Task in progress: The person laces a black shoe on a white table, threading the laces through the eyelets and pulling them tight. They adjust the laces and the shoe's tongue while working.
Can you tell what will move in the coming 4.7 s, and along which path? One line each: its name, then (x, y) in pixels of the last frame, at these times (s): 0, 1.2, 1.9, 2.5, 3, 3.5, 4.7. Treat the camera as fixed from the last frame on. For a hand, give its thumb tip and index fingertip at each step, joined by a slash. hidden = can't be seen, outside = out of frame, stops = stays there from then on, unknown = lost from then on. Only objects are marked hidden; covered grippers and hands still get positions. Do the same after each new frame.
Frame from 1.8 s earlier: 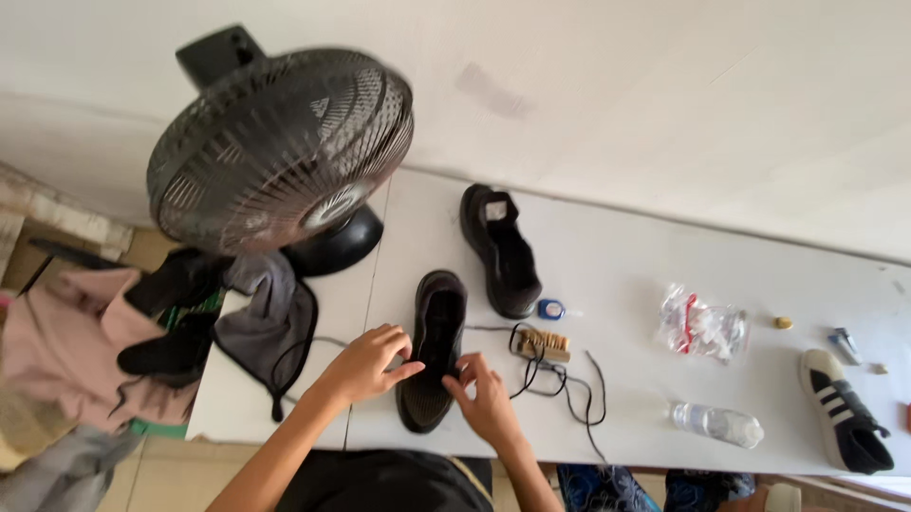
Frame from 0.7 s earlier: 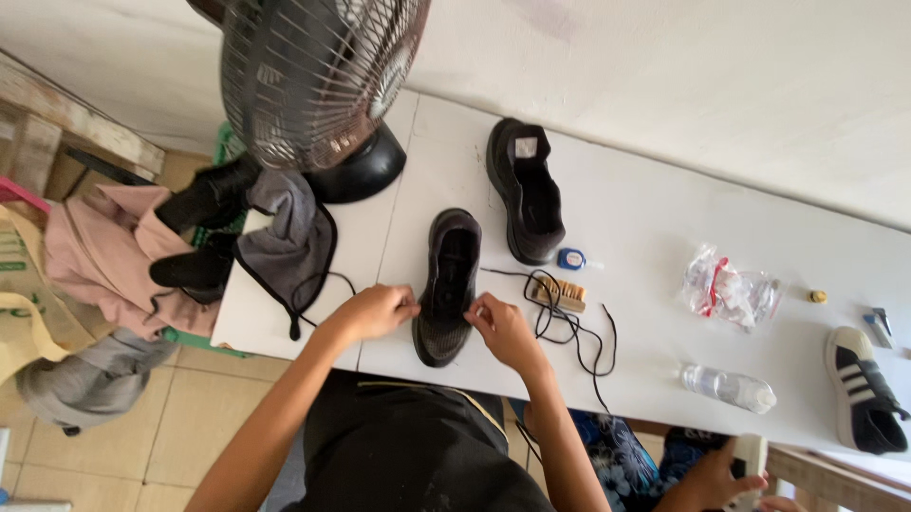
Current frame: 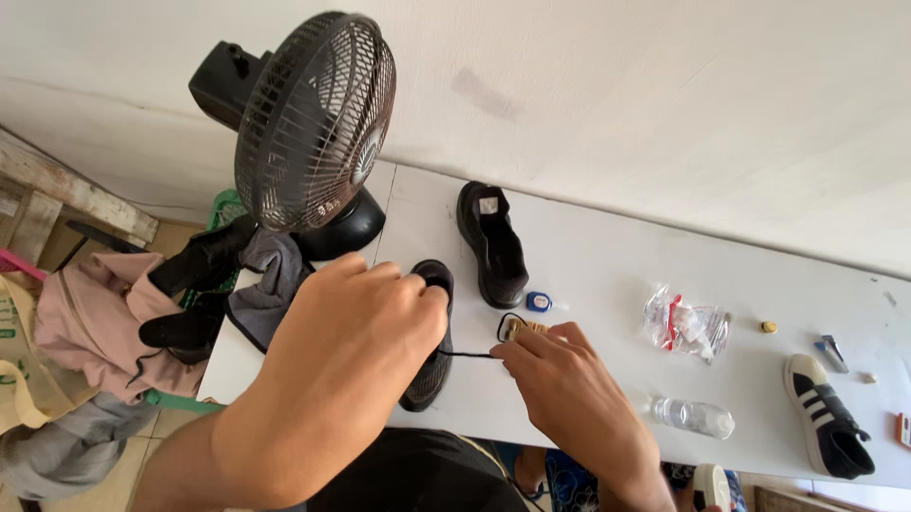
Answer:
black shoelace: (455, 354) (476, 316) (419, 356) (429, 360) (438, 364) (432, 365) (422, 362)
left hand: (374, 331)/(400, 359) (494, 257)/(497, 233) (365, 368)/(369, 375) (417, 351)/(423, 351) (428, 352)/(422, 352) (424, 348)/(420, 352) (411, 345)/(403, 355)
right hand: (518, 363)/(499, 363) (549, 244)/(548, 249) (453, 363)/(454, 358) (422, 369)/(429, 368) (440, 364)/(445, 363) (438, 376)/(437, 349) (436, 364)/(447, 359)

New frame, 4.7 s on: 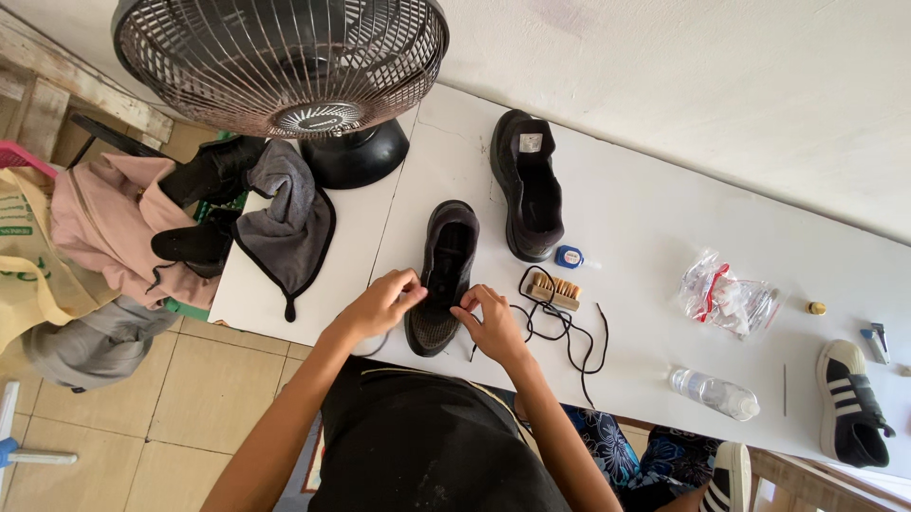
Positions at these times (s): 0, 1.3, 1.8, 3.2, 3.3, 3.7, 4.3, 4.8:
black shoelace: (437, 307) (440, 303) (467, 320) (487, 421) (489, 415) (500, 442) (483, 317) (507, 368)
left hand: (426, 290)/(417, 299) (419, 288)/(413, 300) (367, 335)/(387, 340) (563, 305)/(550, 282) (562, 299)/(551, 278) (567, 311)/(566, 274) (563, 290)/(549, 253) (472, 274)/(469, 264)
right hand: (451, 311)/(463, 307) (458, 306)/(467, 304) (501, 357)/(495, 348) (625, 276)/(660, 270) (627, 268)/(654, 257) (633, 275)/(637, 263) (643, 255)/(627, 257) (626, 276)/(613, 269)

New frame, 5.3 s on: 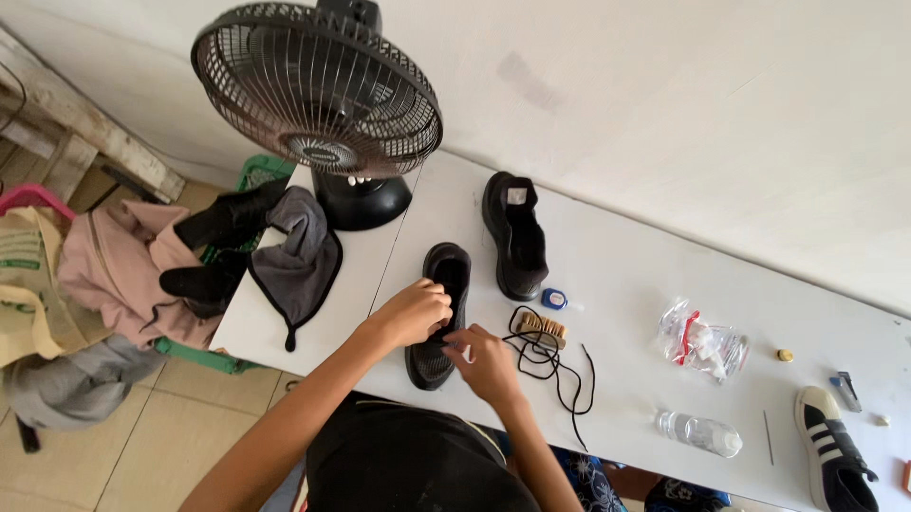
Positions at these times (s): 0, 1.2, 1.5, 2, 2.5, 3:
left hand: (438, 325)/(437, 326) (439, 345)/(430, 339) (441, 339)/(435, 330) (434, 331)/(442, 330) (426, 335)/(420, 338) (430, 335)/(418, 339)
right hand: (446, 350)/(447, 341) (448, 353)/(452, 349) (448, 365)/(452, 328) (445, 370)/(456, 340) (452, 350)/(465, 350) (455, 347)/(465, 351)

